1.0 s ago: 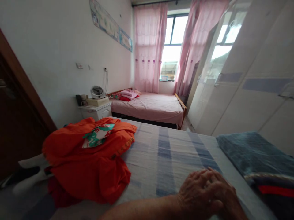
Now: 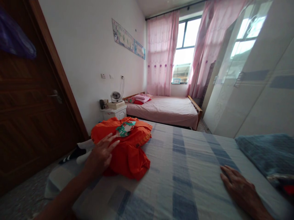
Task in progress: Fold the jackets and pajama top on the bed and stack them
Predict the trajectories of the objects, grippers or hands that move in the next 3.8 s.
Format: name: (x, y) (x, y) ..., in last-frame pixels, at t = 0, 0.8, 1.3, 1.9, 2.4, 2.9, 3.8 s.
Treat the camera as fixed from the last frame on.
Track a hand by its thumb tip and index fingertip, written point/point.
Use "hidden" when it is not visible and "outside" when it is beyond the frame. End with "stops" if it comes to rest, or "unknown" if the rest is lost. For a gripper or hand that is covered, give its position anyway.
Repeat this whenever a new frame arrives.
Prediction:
orange zip jacket: (124, 147) hidden hidden (179, 168) (196, 176) (195, 168) (191, 164)

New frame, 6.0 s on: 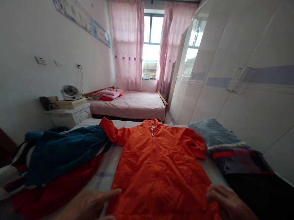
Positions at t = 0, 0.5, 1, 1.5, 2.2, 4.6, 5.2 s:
orange zip jacket: (157, 168) (156, 154) (158, 151) (161, 155) (149, 155) (155, 150) (156, 151)
left hand: (115, 200)/(121, 182) (111, 125)/(112, 120) (114, 108)/(115, 107) (121, 146)/(125, 139) (127, 147)/(126, 137) (126, 143)/(130, 140) (132, 147)/(131, 152)
right hand: (210, 198)/(203, 201) (152, 168)/(147, 162) (153, 168)/(147, 163) (155, 169)/(150, 157) (156, 124)/(152, 124) (154, 134)/(154, 138) (161, 142)/(160, 146)

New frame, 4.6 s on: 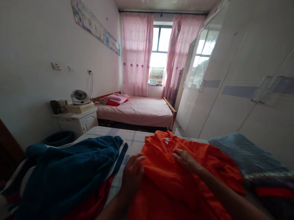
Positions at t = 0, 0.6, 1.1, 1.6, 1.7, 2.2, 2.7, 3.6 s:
orange zip jacket: (177, 177) (179, 178) (184, 180) (182, 172) (182, 172) (183, 175) (185, 178) (187, 176)
left hand: (141, 165)/(146, 161) (148, 170)/(146, 177) (145, 157)/(148, 156) (154, 141)/(153, 138) (154, 140)/(153, 137) (162, 153)/(163, 146) (176, 184)/(178, 172) (161, 159)/(163, 158)
right hand: (172, 153)/(172, 157) (184, 167)/(183, 171) (185, 194)/(178, 185) (172, 204)/(170, 195) (171, 203)/(171, 197) (169, 203)/(169, 203) (233, 179)/(241, 192) (180, 205)/(176, 204)

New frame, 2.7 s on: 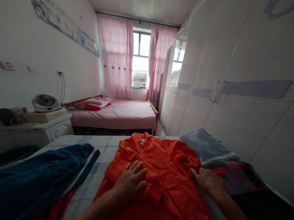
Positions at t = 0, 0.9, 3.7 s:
orange zip jacket: (156, 174) (150, 172) (138, 160)
left hand: (143, 182)/(147, 170) (128, 160)/(133, 159) (145, 177)/(148, 170)
right hand: (192, 167)/(198, 177) (139, 202)/(136, 201) (143, 124)/(143, 123)

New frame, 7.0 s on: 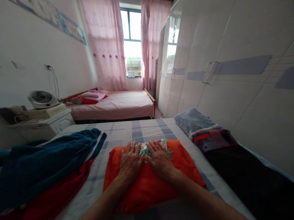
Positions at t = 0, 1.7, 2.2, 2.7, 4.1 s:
orange zip jacket: (152, 174) hidden (208, 81) hidden (195, 123)
left hand: (144, 155)/(141, 145) (120, 154)/(123, 149) (118, 161)/(125, 154) (118, 161)/(125, 155) (99, 144)/(101, 136)

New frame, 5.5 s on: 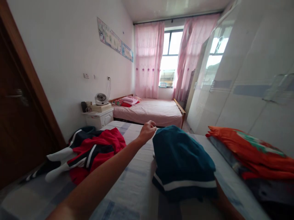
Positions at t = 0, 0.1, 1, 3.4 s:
teal and gray varsity jacket: (181, 162) (182, 167) (166, 163) (182, 165)
left hand: (160, 126)/(159, 125) (161, 135)/(160, 132) (146, 115)/(148, 119) (144, 123)/(146, 125)

